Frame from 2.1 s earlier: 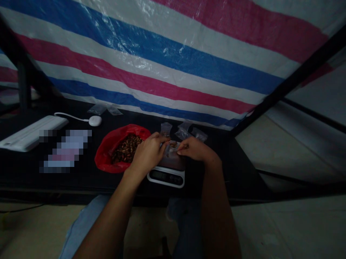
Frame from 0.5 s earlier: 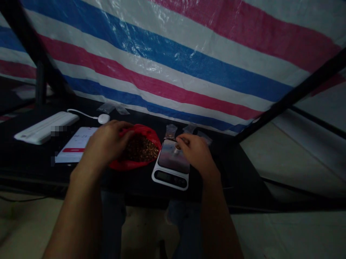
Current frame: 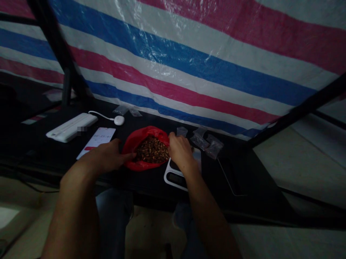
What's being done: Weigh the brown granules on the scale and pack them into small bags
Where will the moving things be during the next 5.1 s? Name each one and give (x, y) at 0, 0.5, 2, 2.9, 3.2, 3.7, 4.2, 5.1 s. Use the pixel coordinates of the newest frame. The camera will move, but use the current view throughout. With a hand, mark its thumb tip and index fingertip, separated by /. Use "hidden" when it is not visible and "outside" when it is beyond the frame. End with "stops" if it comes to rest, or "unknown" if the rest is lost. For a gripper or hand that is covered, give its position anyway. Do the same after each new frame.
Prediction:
left hand: (134, 152)/(123, 150) (135, 147)/(127, 139) (143, 159)/(145, 152) (147, 155)/(151, 146) (148, 155)/(152, 149) (147, 153)/(150, 150) (145, 153)/(149, 154) (149, 150)/(152, 149)
right hand: (173, 144)/(170, 140) (172, 139)/(169, 139) (152, 152)/(147, 155) (162, 148)/(157, 150) (192, 147)/(187, 147) (193, 150)/(188, 152) (192, 148)/(189, 148) (196, 148)/(190, 150)

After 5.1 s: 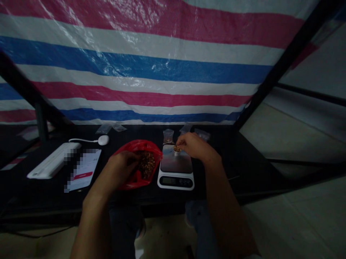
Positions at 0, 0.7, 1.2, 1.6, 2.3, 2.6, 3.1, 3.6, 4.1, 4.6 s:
left hand: (137, 162)/(140, 160) (158, 153)/(160, 150) (171, 149)/(173, 147) (172, 144)/(169, 141) (179, 146)/(179, 143) (177, 146)/(179, 143) (176, 148)/(177, 140) (177, 149)/(178, 140) (162, 138)/(164, 135) (177, 134)/(167, 127)
right hand: (181, 147)/(176, 150) (181, 142)/(176, 146) (177, 146)/(174, 149) (170, 149)/(166, 141) (179, 146)/(177, 144) (180, 146)/(176, 144) (181, 145)/(175, 146) (183, 143)/(177, 145) (187, 151)/(179, 144) (180, 157)/(178, 149)

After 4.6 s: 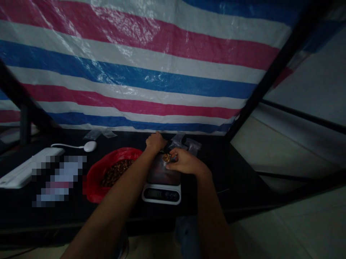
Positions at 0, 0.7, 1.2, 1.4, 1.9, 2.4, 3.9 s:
small clear measuring cup: (167, 159) (171, 153) (165, 155) (162, 156) (161, 157) (156, 153) hidden
small clear zip bag: (154, 142) (148, 141) (155, 160) (154, 160) (153, 162) (151, 160) (153, 154)
left hand: (168, 143)/(159, 135) (153, 141)/(152, 124) (157, 165)/(160, 144) (156, 166)/(158, 145) (158, 167)/(158, 146) (159, 163)/(159, 153) (146, 148)/(148, 148)
right hand: (168, 167)/(167, 159) (169, 157)/(171, 151) (167, 160)/(165, 152) (165, 162)/(161, 154) (160, 159)/(155, 155) (162, 158)/(157, 150) (161, 146)/(160, 149)

